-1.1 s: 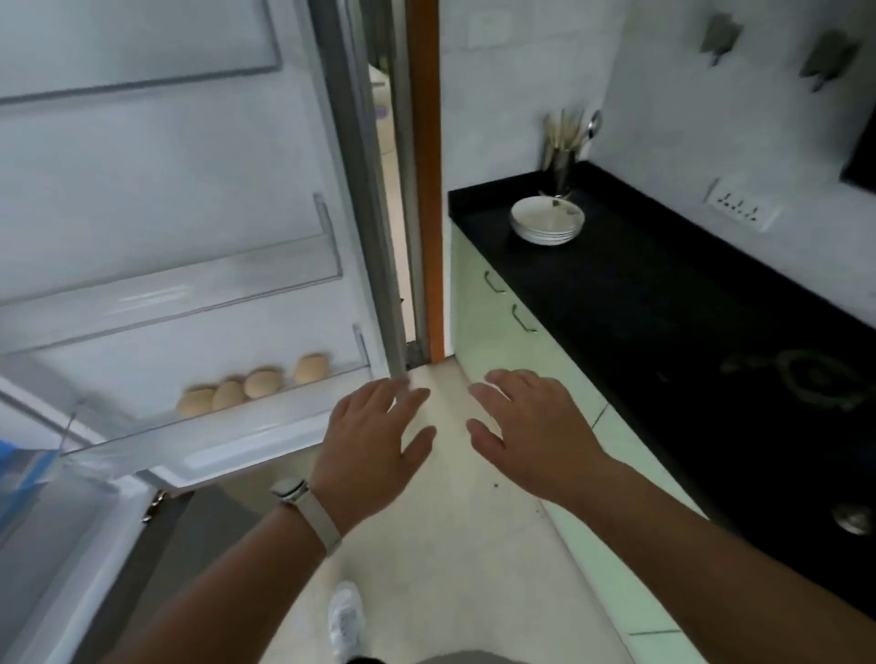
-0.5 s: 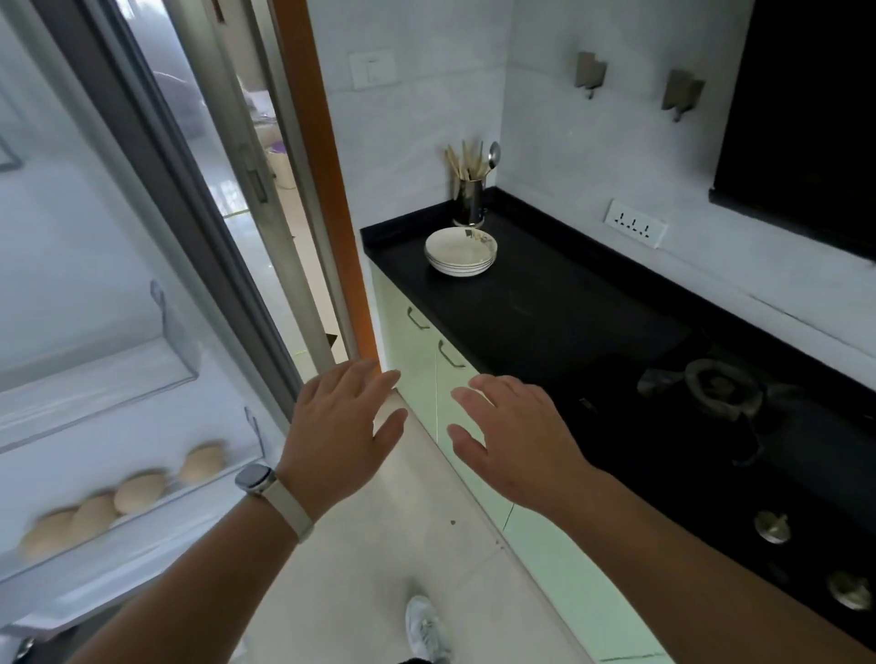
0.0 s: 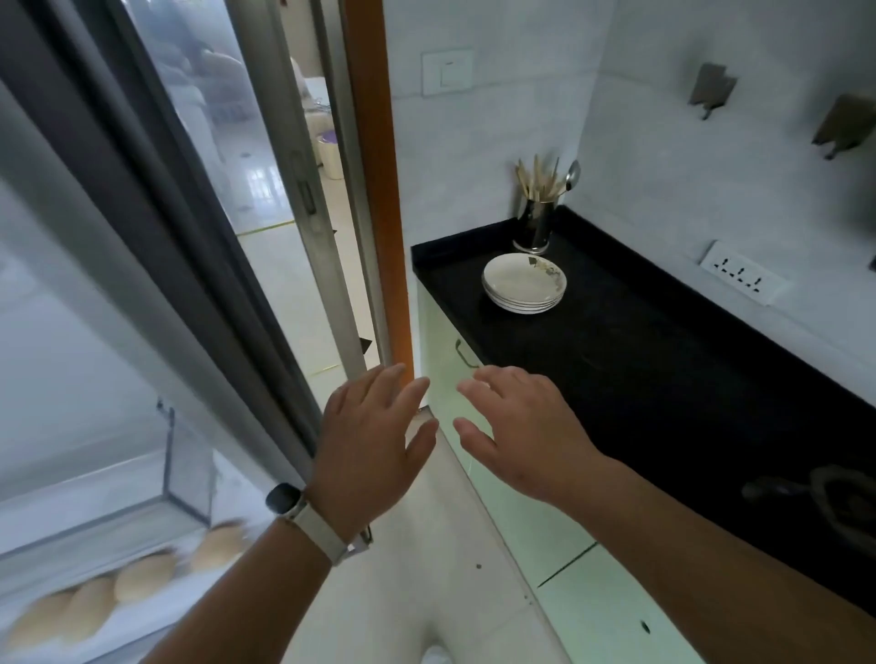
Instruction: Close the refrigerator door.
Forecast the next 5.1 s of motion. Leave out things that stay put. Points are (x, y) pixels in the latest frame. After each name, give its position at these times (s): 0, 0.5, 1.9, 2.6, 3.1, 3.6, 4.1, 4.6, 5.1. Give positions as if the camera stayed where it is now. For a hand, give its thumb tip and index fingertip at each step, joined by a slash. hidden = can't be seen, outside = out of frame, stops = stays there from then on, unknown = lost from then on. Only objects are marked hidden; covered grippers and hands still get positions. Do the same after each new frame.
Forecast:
gray refrigerator door: (109, 404) (109, 404) outside hidden hidden hidden hidden hidden hidden
left hand: (432, 423)/(418, 391) (400, 372)/(386, 343) (263, 513)/(223, 449) unknown
right hand: (459, 416)/(457, 388) (395, 349)/(393, 334) (254, 502)/(196, 458) outside unknown

